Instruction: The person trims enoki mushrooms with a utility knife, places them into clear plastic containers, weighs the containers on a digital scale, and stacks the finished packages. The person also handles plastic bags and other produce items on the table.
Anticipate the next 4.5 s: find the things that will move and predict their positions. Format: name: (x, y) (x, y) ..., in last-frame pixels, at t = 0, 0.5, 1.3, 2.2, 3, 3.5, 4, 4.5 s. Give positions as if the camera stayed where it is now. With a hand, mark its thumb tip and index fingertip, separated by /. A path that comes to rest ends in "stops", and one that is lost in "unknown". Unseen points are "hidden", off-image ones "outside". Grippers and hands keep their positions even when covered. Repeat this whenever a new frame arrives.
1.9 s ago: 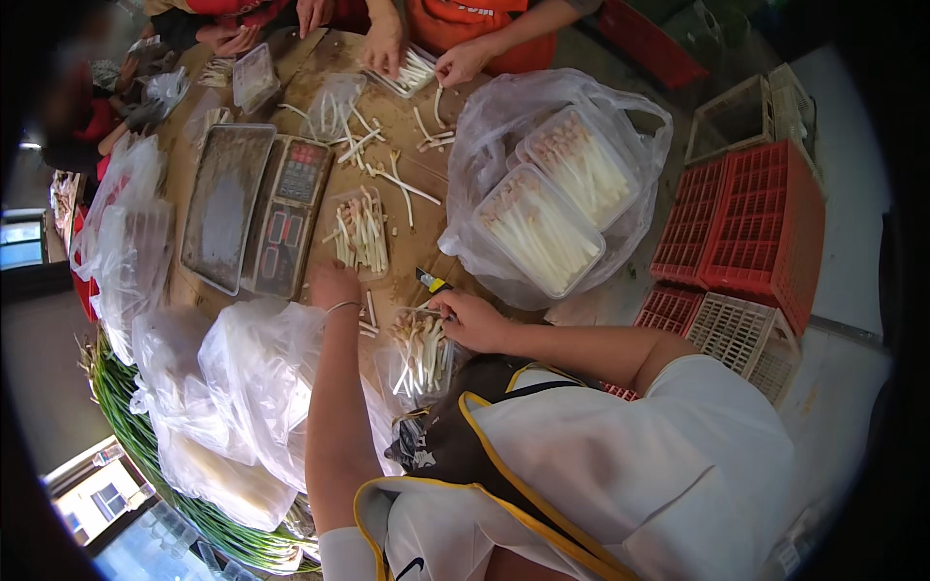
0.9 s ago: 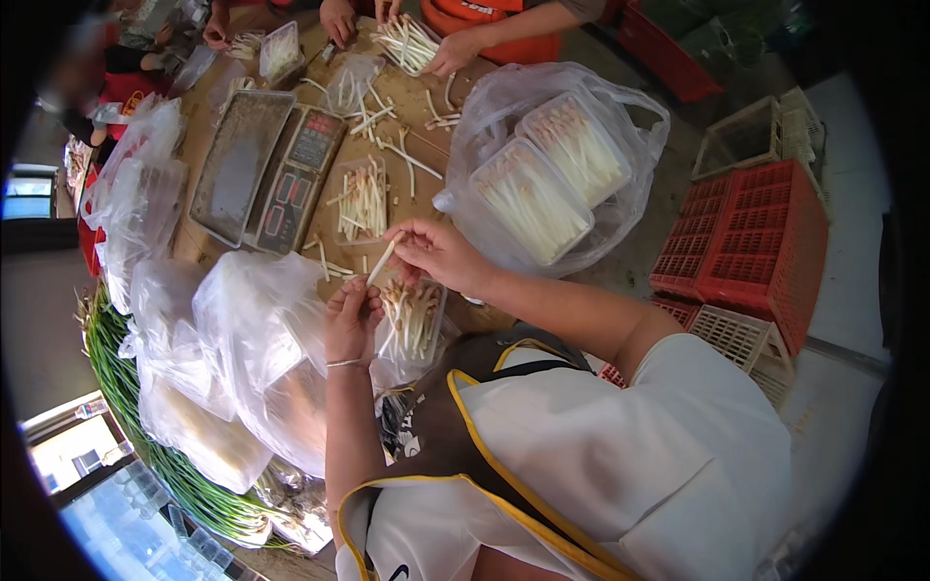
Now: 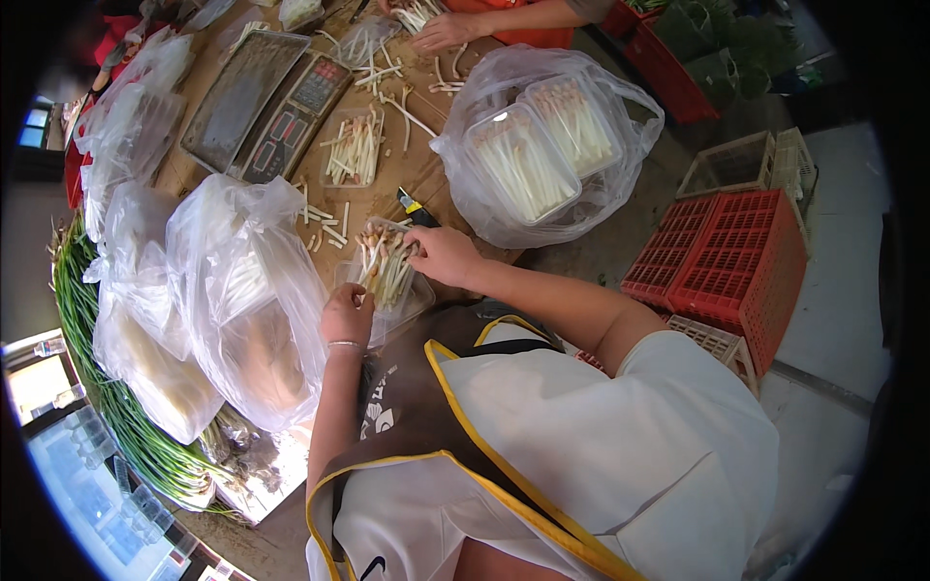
single white mushroom stalk: hidden hidden (391, 251) (382, 256) (374, 264) hidden hidden hidden
left hand: (368, 296)/(360, 293) (356, 266)/(356, 263) (371, 286)/(377, 275) (352, 277)/(354, 277) (372, 279)/(362, 269) (393, 286)/(382, 265) (389, 292)/(373, 269) (322, 284)/(314, 279)
right hand: (410, 257)/(412, 242) (418, 241)/(412, 221) (406, 228)/(407, 219) (404, 233)/(404, 229) (410, 261)/(406, 249) (418, 255)/(420, 239) (421, 257)/(426, 247) (422, 252)/(430, 247)

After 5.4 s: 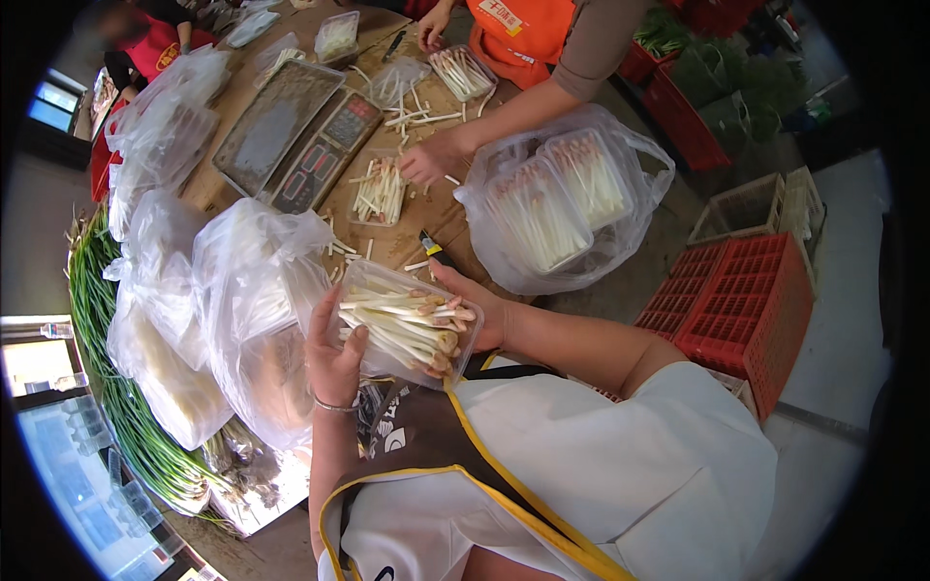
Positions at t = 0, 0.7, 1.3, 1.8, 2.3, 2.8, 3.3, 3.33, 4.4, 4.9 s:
clear plastic container of mushrooms: (405, 324) (389, 319) (384, 330) (385, 324) (383, 326) (390, 326) (387, 329) (387, 330) (399, 290) (401, 288)
left hand: (361, 328)/(336, 288) (403, 328)/(352, 281) (360, 307)/(333, 283) (365, 303)/(350, 285) (376, 290)/(363, 283) (376, 298)/(364, 294) (359, 300)/(352, 299) (358, 301)/(351, 299) (404, 327)/(344, 280) (433, 336)/(364, 272)
right hand: (433, 261)/(395, 298) (415, 326)/(381, 293) (403, 342)/(374, 299) (406, 333)/(376, 294) (403, 341)/(383, 298) (410, 339)/(379, 299) (409, 342)/(377, 307) (409, 342)/(377, 307) (434, 253)/(381, 271) (431, 260)/(385, 276)

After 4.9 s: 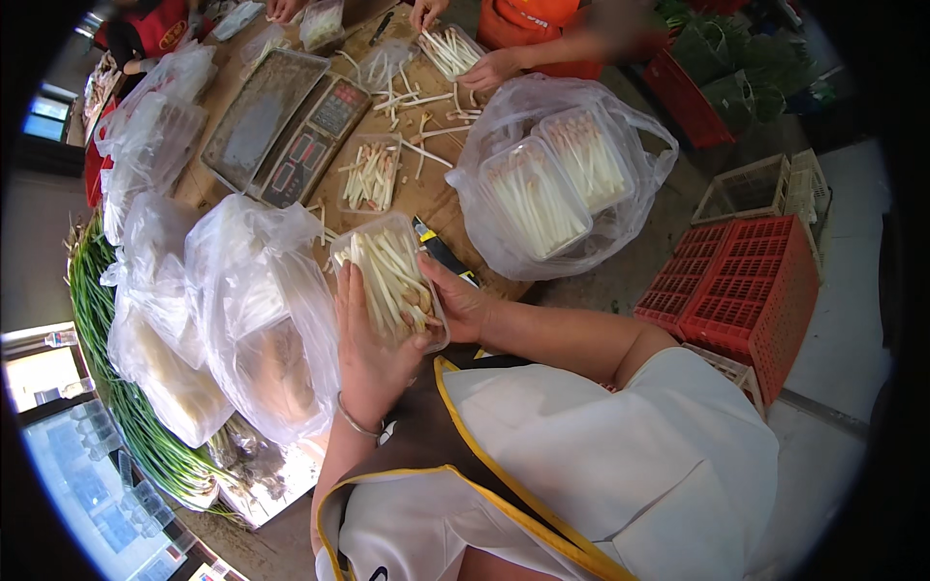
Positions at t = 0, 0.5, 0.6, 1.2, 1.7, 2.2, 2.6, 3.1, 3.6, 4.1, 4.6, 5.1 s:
clear plastic container of mushrooms: (388, 283) (398, 243) (383, 221) (280, 122) (263, 118) (257, 114) (257, 114) (257, 114) (257, 114) (257, 114) (252, 115) (209, 174)
clear plastic lid: hidden (401, 325) (401, 325) (409, 320) (409, 319) (372, 283) (272, 199) (251, 109) (261, 123) (261, 123) (258, 122) (233, 180)
left hand: (423, 331)/(350, 267) (349, 294)/(355, 268) (347, 284)/(349, 259) (382, 327)/(368, 300) (390, 325)/(385, 315) (344, 308)/(336, 299) (243, 244)/(230, 238) (258, 153)/(217, 124) (200, 174)/(207, 172) (207, 170)/(218, 174) (244, 145)/(249, 151) (208, 230)/(185, 212)
right hand: (420, 251)/(375, 268) (426, 210)/(387, 223) (417, 191)/(384, 199) (299, 110)/(299, 111) (273, 112)/(297, 100) (339, 133)/(335, 130) (338, 110)/(335, 145) (272, 77)/(265, 64) (279, 71)/(284, 75) (306, 75)/(304, 79) (277, 94)/(285, 96) (288, 155)/(288, 142)

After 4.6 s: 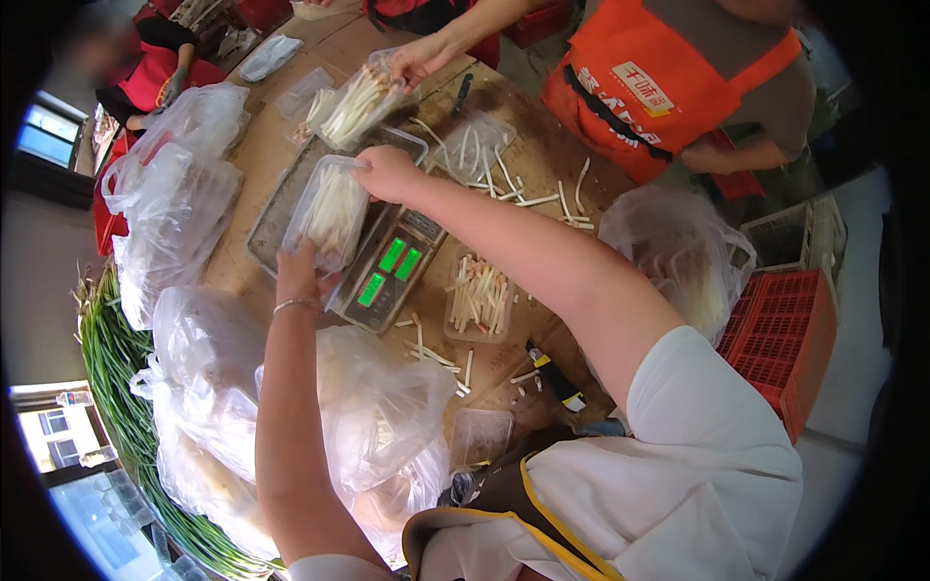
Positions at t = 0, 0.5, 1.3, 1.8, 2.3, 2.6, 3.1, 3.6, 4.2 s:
clear plastic container of mushrooms: (330, 212) (390, 411) (532, 511) (540, 535) (529, 577) (528, 574) outside outside outside
clear plastic lid: (327, 212) (375, 365) (512, 475) (518, 494) (504, 532) (502, 528) outside (498, 547) (490, 543)
left hand: (307, 237)/(310, 240) (325, 406)/(273, 370) (440, 491)/(424, 460) (430, 501)/(421, 475) (399, 537)/(412, 494) (388, 548)/(394, 493) outside/(430, 560) (366, 566)/(383, 485) (361, 533)/(394, 464)
right hand: (350, 176)/(356, 176) (449, 328)/(433, 297) (544, 425)/(522, 402) (554, 445)/(530, 425) (552, 478)/(535, 486) (545, 490)/(530, 473) outside (528, 549)/(531, 577) (547, 506)/(542, 539)

